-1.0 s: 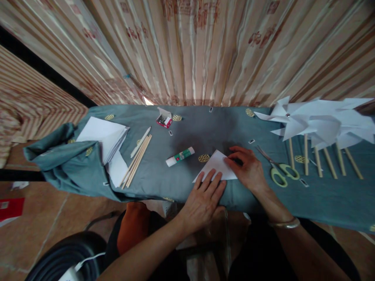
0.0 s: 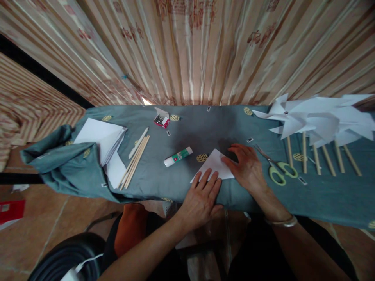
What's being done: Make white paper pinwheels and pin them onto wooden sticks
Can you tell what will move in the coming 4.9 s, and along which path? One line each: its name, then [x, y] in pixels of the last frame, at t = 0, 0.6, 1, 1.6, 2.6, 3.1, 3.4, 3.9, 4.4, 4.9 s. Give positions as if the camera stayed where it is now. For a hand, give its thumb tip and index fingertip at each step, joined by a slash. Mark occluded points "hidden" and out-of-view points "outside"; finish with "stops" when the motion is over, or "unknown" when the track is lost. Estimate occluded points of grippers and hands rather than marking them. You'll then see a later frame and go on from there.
white square paper sheet: [214, 165] [217, 164] [221, 166] [220, 168] [220, 168] [222, 164] [228, 169] [231, 172] [227, 179] [226, 183]
left hand: [224, 209]/[221, 181] [223, 207]/[221, 180] [220, 205]/[221, 180] [197, 209]/[201, 188] [204, 191]/[203, 171] [198, 181]/[204, 167] [211, 182]/[218, 175] [208, 184]/[223, 180] [216, 198]/[221, 193] [215, 204]/[216, 197]
right hand: [224, 157]/[225, 150] [225, 173]/[235, 153] [255, 173]/[267, 154] [255, 173]/[263, 155] [234, 172]/[234, 160] [241, 179]/[239, 170] [242, 186]/[241, 189] [262, 183]/[246, 178] [256, 194]/[240, 182] [251, 195]/[245, 196]

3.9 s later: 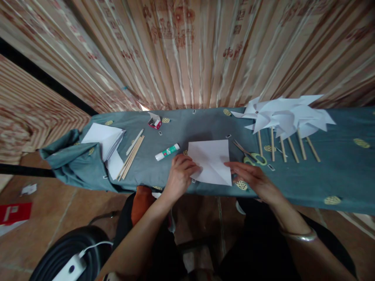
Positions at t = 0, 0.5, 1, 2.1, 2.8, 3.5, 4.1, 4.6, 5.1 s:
white square paper sheet: [209, 162] [207, 168] [206, 172] [196, 168] stops
left hand: [191, 172]/[203, 169] [197, 184]/[202, 180] [195, 188]/[198, 184] [209, 198]/[205, 173] [207, 196]/[201, 169] [207, 195]/[200, 168] [206, 194]/[200, 168] [205, 193]/[200, 168] [203, 192]/[200, 168]
right hand: [231, 168]/[222, 167] [229, 179]/[217, 170] [225, 180]/[223, 182] [214, 169]/[217, 173] [209, 165]/[214, 168] [209, 164]/[213, 167] [207, 166]/[208, 161] [207, 171]/[208, 157] [216, 178]/[204, 170]

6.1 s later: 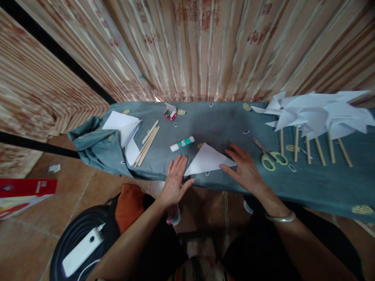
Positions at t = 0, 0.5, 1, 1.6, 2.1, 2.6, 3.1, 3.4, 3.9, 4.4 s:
white square paper sheet: [208, 159] [215, 169] [232, 159] [246, 159] [242, 143] [227, 127] [221, 118] [217, 111] [227, 120] [228, 123]
green-handled scissors: [267, 155] [267, 155] [267, 155] [267, 155] [267, 155] [266, 153] [268, 157] [260, 161] [250, 166] [248, 166]
left hand: [194, 180]/[189, 158] [194, 166]/[190, 150] [216, 152]/[206, 167] [232, 155]/[230, 156] [229, 146]/[227, 148] [215, 133]/[212, 136] [212, 127]/[208, 128] [209, 122]/[204, 123] [213, 128]/[208, 132] [217, 130]/[212, 132]
right hand: [222, 164]/[224, 153] [233, 162]/[230, 162] [250, 157]/[250, 155] [268, 154]/[269, 148] [243, 154]/[246, 147] [270, 159]/[268, 153] [271, 161]/[269, 156] [262, 171]/[252, 159] [251, 175]/[241, 164] [249, 175]/[237, 165]

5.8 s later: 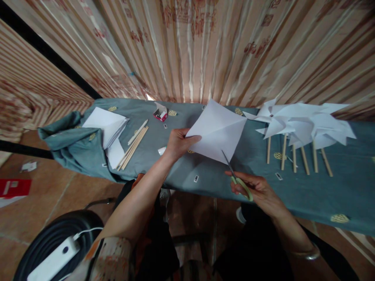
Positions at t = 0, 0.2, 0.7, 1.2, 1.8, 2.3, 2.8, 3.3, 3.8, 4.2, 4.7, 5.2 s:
white square paper sheet: [217, 130] [217, 130] [219, 133] [221, 136] [224, 138] [225, 139] [226, 140] [226, 140] [226, 141] [216, 133] [234, 166] [242, 151]
green-handled scissors: [234, 175] [234, 174] [234, 174] [234, 173] [235, 174] [236, 175] [236, 175] [236, 176] [235, 175] [247, 183] [288, 163] [284, 156]
left hand: [202, 138]/[199, 139] [203, 139]/[200, 140] [205, 141]/[201, 141] [207, 144]/[202, 145] [210, 146]/[204, 147] [210, 147]/[205, 148] [211, 148]/[207, 148] [211, 148]/[207, 148] [211, 147]/[207, 148] [201, 142]/[198, 140] [215, 166]/[214, 164] [214, 139]/[214, 131]
right hand: [233, 186]/[225, 174] [232, 185]/[224, 174] [233, 185]/[225, 174] [232, 185]/[226, 176] [233, 186]/[230, 182] [233, 185]/[233, 186] [232, 184]/[231, 186] [232, 184]/[231, 184] [229, 187]/[229, 185] [249, 200]/[241, 191] [263, 174]/[271, 157] [259, 163]/[268, 155]

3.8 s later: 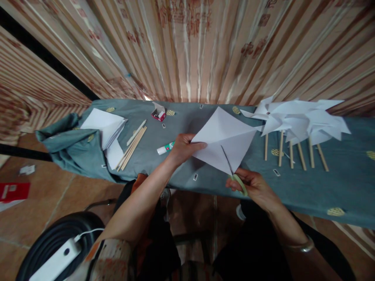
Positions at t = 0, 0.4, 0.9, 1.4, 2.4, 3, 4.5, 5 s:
white square paper sheet: [224, 139] [213, 132] [232, 164] [239, 149] [220, 127] [218, 122] [217, 123] [215, 123]
green-handled scissors: [233, 173] [245, 179] [283, 158] [278, 151] [249, 159] [224, 177] [223, 174] [222, 173]
left hand: [209, 146]/[205, 146] [199, 141]/[196, 140] [214, 164]/[213, 162] [211, 137]/[212, 130] [223, 140]/[217, 137] [221, 136]/[214, 134] stops
right hand: [228, 185]/[227, 183] [248, 197]/[239, 188] [260, 170]/[267, 154] [256, 160]/[265, 152] [235, 162]/[233, 157] [216, 186]/[214, 180] stops

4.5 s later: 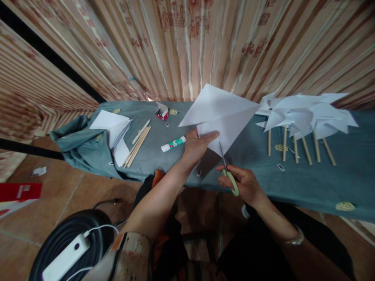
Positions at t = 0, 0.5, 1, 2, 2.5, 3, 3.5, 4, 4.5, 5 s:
white square paper sheet: [219, 118] [217, 118] [218, 120] [221, 122] [225, 123] [225, 124] [227, 127] stops
left hand: [221, 132]/[215, 130] [220, 131]/[214, 129] [221, 133]/[215, 132] [220, 137]/[215, 135] [220, 140]/[216, 137] [222, 141]/[217, 137] [224, 143]/[218, 139] stops
right hand: [217, 178]/[217, 172] [217, 178]/[216, 172] [217, 177]/[217, 171] [219, 176]/[218, 169] [219, 176]/[218, 169] [219, 174]/[218, 168] [220, 173]/[219, 168] [219, 173]/[224, 162] stops

